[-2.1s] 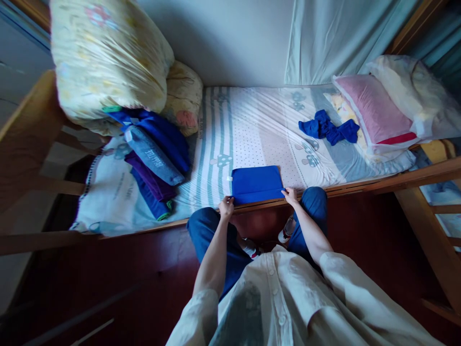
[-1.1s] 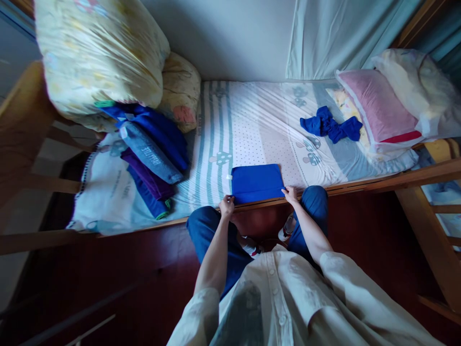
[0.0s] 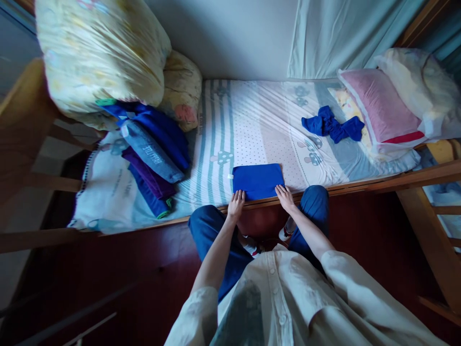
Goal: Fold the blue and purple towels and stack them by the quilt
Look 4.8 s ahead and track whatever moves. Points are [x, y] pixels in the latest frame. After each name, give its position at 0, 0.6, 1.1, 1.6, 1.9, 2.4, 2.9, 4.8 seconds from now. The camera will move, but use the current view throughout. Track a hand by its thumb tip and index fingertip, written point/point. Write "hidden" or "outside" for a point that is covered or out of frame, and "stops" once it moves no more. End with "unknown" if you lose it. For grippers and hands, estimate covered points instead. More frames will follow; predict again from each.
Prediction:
left hand: [241, 201]/[245, 191] [237, 206]/[244, 197] [234, 193]/[234, 189] [232, 192]/[232, 192] [232, 192]/[232, 191] [242, 199]/[245, 189] [238, 199]/[245, 190] [239, 187]/[235, 188]
right hand: [280, 195]/[273, 188] [282, 196]/[275, 192] [279, 186]/[279, 183] [280, 183]/[283, 187] [281, 183]/[281, 186] [280, 193]/[273, 184] [281, 189]/[275, 184] [279, 177]/[281, 174]

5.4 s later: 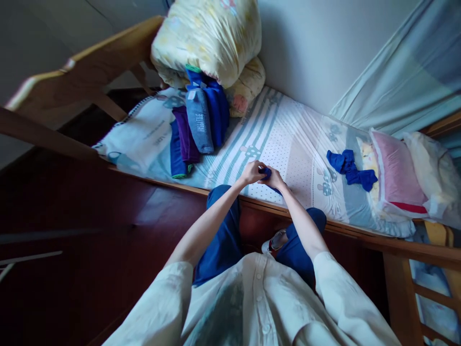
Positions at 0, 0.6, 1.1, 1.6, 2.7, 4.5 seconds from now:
blue towel with white tag: [266, 174] [212, 143] [191, 137] stops
blue towel with white tag: [341, 161] [341, 161] [341, 161] [341, 161] [341, 161] [275, 208]
left hand: [265, 174]/[265, 168] [223, 162]/[212, 153] [207, 155]/[199, 149] [207, 156]/[190, 146] [279, 194]/[280, 195] [287, 197]/[285, 204]
right hand: [259, 180]/[261, 167] [194, 134]/[205, 135] [169, 132]/[182, 133] [171, 136]/[186, 129] [323, 193]/[323, 192] [285, 219]/[289, 206]

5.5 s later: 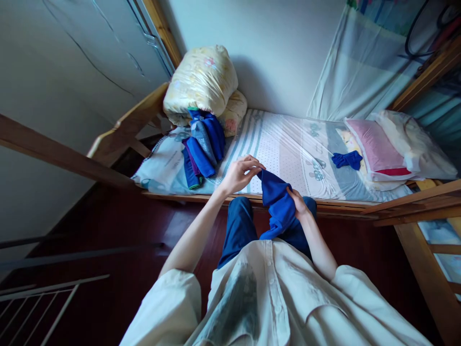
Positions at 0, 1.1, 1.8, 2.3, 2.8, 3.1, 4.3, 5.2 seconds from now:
blue towel with white tag: [278, 203] [273, 176] [275, 198] [245, 168] [214, 163] [227, 169] [270, 174] [270, 161]
left hand: [262, 168]/[264, 171] [261, 139]/[262, 137] [290, 170]/[287, 171] [254, 109]/[252, 113] [124, 75]/[114, 72] [118, 107]/[114, 103] [206, 152]/[204, 152] [223, 172]/[225, 175]
right hand: [286, 186]/[281, 192] [296, 172]/[301, 173] [271, 181]/[281, 185] [265, 197]/[266, 200] [295, 192]/[296, 197] [322, 184]/[323, 184] [341, 161]/[343, 160] [316, 178]/[312, 179]

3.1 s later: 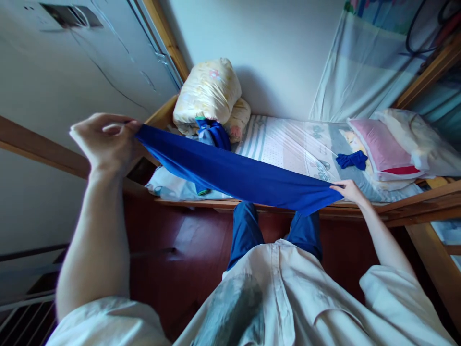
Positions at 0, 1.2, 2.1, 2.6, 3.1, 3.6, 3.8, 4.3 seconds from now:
blue towel with white tag: [234, 175] [276, 176] [274, 164] [273, 177] [272, 170] stops
left hand: [137, 123]/[133, 120] [213, 159]/[212, 159] [230, 177]/[232, 180] [224, 193]/[230, 193] [249, 184]/[251, 180] [257, 190]/[256, 181] stops
right hand: [327, 185]/[328, 186] [346, 162]/[347, 161] [321, 180]/[317, 180] unknown

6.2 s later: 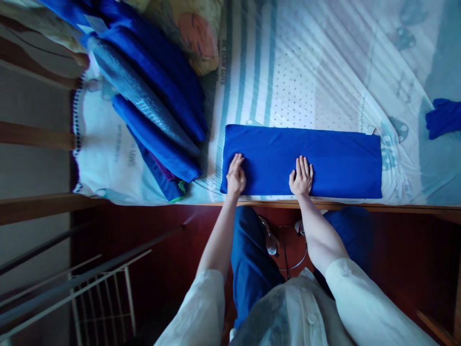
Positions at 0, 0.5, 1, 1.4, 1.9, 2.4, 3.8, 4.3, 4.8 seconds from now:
blue towel with white tag: [303, 162] [303, 162] [303, 162] [303, 162] [303, 162] [303, 162] [287, 162] [291, 161] [287, 160]
left hand: [240, 167]/[245, 156] [298, 166]/[304, 154] [240, 135]/[234, 122] [277, 168]/[276, 154] [276, 169]/[275, 153] [277, 168]/[274, 153] [277, 168]/[273, 153] [305, 205]/[306, 194] [304, 198]/[304, 200]
right hand: [294, 171]/[295, 156] [292, 171]/[295, 157] [294, 171]/[295, 156] [294, 171]/[295, 157] [297, 163]/[295, 148] [354, 145]/[360, 131] [297, 134]/[303, 131] stops

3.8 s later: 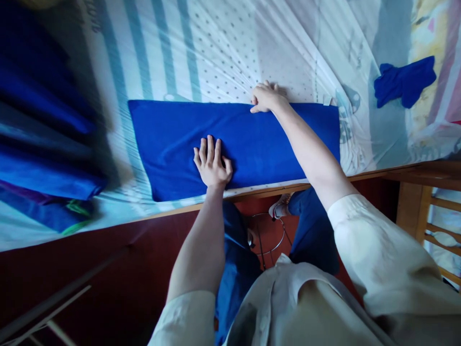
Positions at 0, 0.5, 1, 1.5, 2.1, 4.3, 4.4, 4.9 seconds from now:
blue towel with white tag: [236, 147] [241, 147] [233, 147] [237, 154] [282, 318] hidden hidden [273, 270]
left hand: [229, 157]/[219, 138] [268, 193]/[269, 181] [265, 186]/[267, 187] [265, 181]/[267, 187] [256, 228]/[257, 223] unknown
right hand: [249, 111]/[255, 107] [250, 111]/[256, 101] [250, 111]/[256, 104] [249, 106]/[254, 106] [272, 112]/[272, 110] [429, 136]/[416, 114] [438, 109]/[432, 92] [300, 174]/[301, 172]

